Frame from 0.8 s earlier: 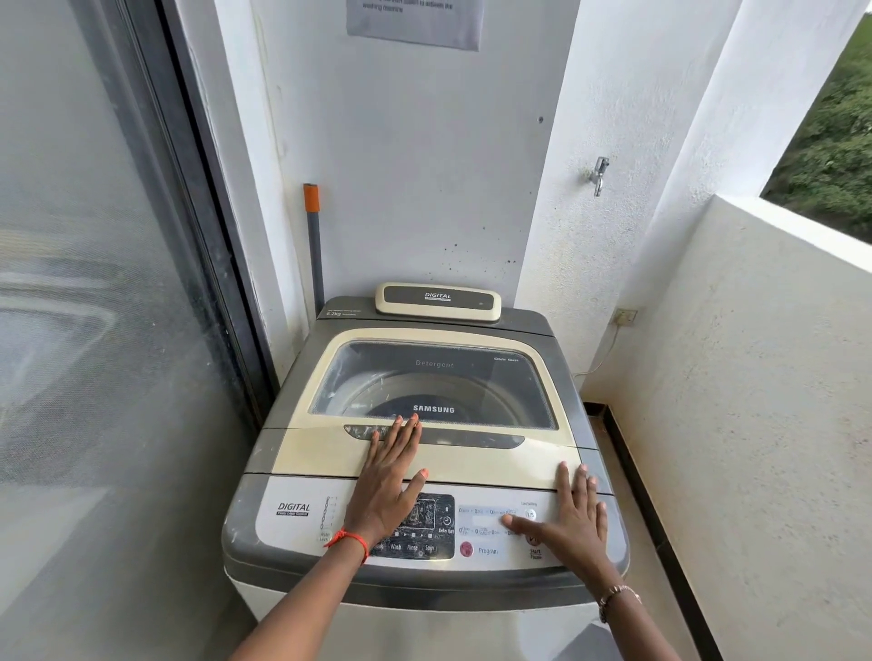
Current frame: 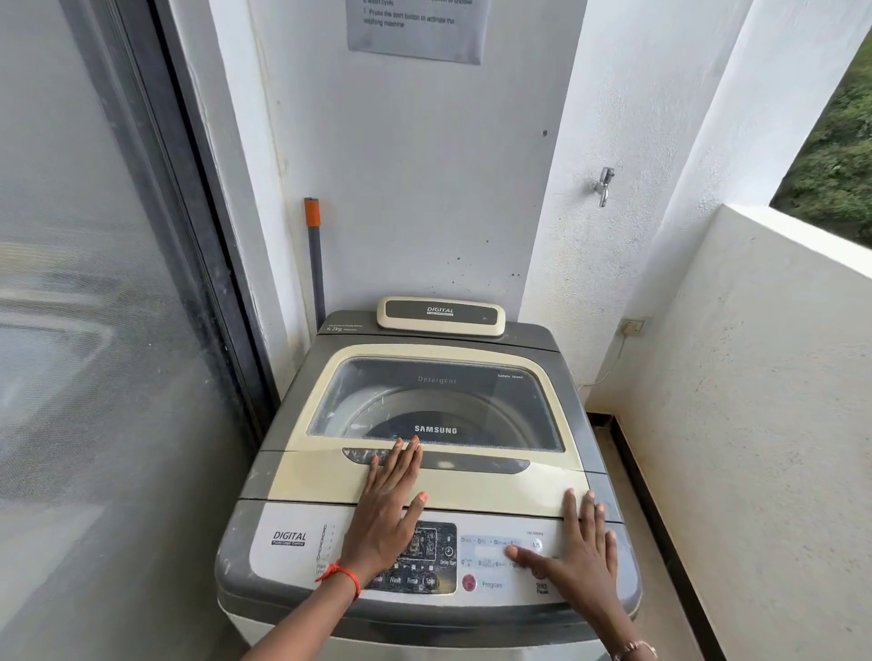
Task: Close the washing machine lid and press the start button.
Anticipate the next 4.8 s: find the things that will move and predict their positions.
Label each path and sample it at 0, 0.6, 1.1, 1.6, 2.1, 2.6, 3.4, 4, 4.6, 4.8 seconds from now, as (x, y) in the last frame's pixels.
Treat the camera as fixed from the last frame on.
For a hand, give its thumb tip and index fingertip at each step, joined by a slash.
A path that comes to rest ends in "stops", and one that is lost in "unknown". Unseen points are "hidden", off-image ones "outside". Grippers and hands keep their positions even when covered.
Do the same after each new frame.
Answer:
right hand: (515, 550)/(573, 482) (510, 528)/(564, 497) (512, 524)/(563, 507) (511, 524)/(563, 505) (510, 524)/(563, 504) (511, 525)/(564, 505) (511, 527)/(564, 507) (511, 529)/(564, 505) stops

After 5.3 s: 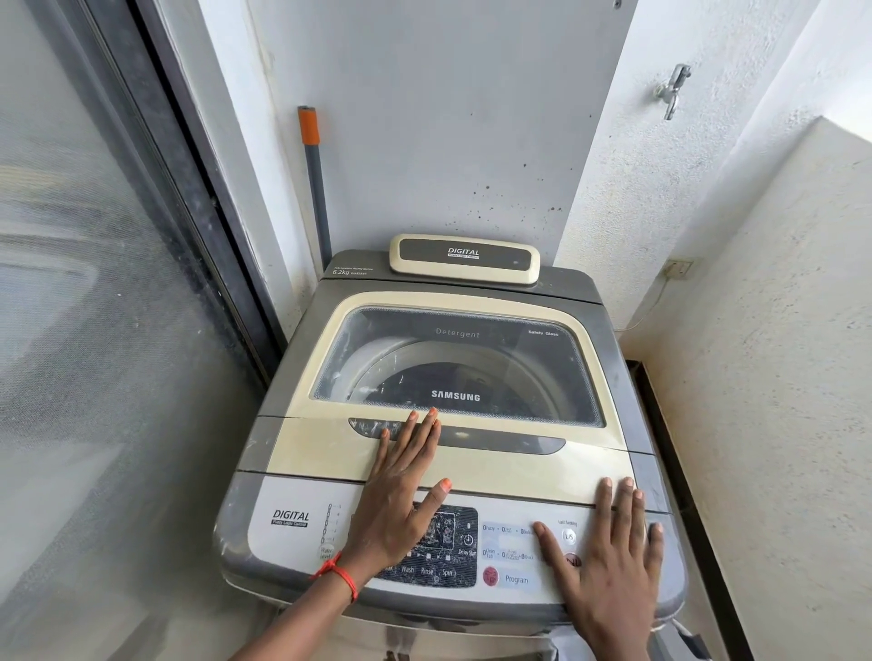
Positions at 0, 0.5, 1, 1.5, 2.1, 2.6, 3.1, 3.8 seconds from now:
left hand: (449, 475)/(440, 415) (448, 477)/(439, 415) (448, 478)/(439, 415) (448, 478)/(439, 415) (448, 476)/(439, 415) (448, 477)/(440, 415) (447, 476)/(440, 415) (437, 444)/(436, 396)
right hand: (543, 523)/(604, 485) (544, 526)/(610, 481) (544, 527)/(611, 482) (542, 528)/(611, 481) (544, 528)/(612, 482) (543, 528)/(610, 483) (544, 528)/(610, 484) (461, 449)/(492, 396)

